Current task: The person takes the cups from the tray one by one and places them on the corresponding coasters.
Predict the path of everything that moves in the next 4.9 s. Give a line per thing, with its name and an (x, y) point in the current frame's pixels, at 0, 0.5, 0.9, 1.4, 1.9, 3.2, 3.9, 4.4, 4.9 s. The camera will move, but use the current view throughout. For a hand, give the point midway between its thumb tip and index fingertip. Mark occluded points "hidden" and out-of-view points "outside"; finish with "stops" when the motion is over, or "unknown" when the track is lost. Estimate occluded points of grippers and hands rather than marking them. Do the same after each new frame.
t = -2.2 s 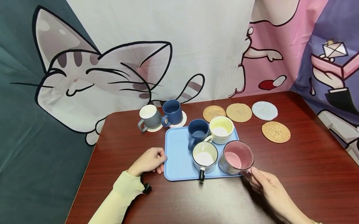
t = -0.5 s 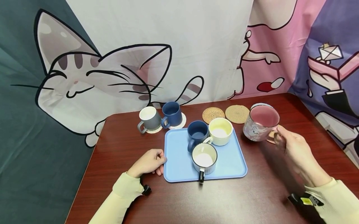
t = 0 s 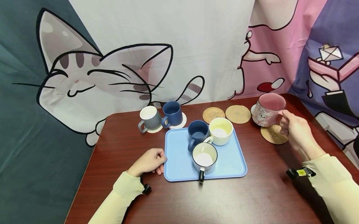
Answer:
pink cartoon mug: (269, 110) (270, 103) stops
right hand: (283, 115) (286, 108) (285, 106) (286, 107) (284, 105) (284, 105) (294, 114) (270, 136) (240, 160)

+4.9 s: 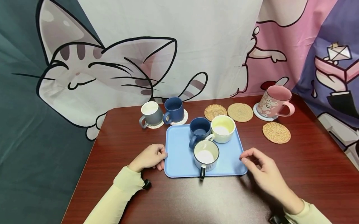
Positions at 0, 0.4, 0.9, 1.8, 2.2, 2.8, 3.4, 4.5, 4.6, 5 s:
white mug with black handle: (206, 156) (206, 156) (206, 156) (209, 155) (213, 156) (214, 155) (214, 156) (259, 141) (262, 139) (274, 131)
right hand: (242, 159) (218, 178) (205, 182) (207, 178) (219, 176) (228, 171) (230, 170) (281, 157) (283, 156) (290, 141)

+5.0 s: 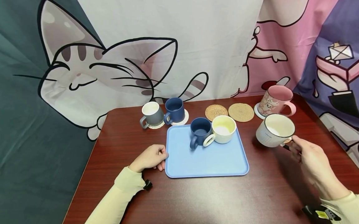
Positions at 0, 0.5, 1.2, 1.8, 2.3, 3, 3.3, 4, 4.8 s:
white mug with black handle: (275, 131) (281, 128) stops
right hand: (292, 141) (298, 136) (301, 133) (304, 136) (302, 136) (304, 135) (307, 133) (309, 133) (248, 145)

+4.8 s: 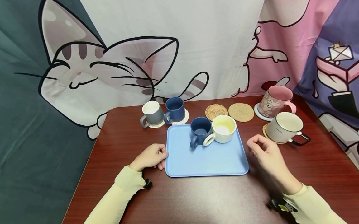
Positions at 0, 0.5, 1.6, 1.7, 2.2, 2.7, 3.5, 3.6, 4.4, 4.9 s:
right hand: (249, 145) (216, 151) (204, 143) (205, 143) (211, 148) (225, 152) (236, 147) (236, 148) (237, 146) (237, 144)

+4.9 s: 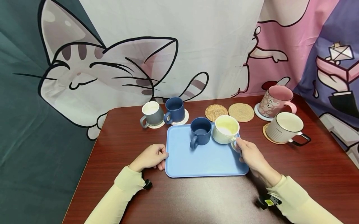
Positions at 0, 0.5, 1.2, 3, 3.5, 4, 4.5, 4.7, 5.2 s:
pale yellow mug: (226, 129) (232, 119) (241, 110) (244, 105) stops
right hand: (237, 144) (243, 134) (252, 123) (252, 118) (252, 117) (253, 116) (254, 116) (255, 116) (255, 120)

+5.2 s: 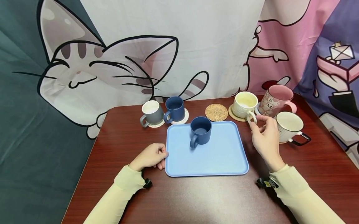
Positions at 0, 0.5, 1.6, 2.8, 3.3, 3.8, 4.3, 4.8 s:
dark blue mug: (201, 130) (201, 130) (201, 130) (201, 130) (203, 131) (206, 132) (208, 132) (211, 132)
right hand: (255, 120) (237, 133) (199, 147) (191, 146) (196, 147) (206, 148) (212, 144) (219, 141)

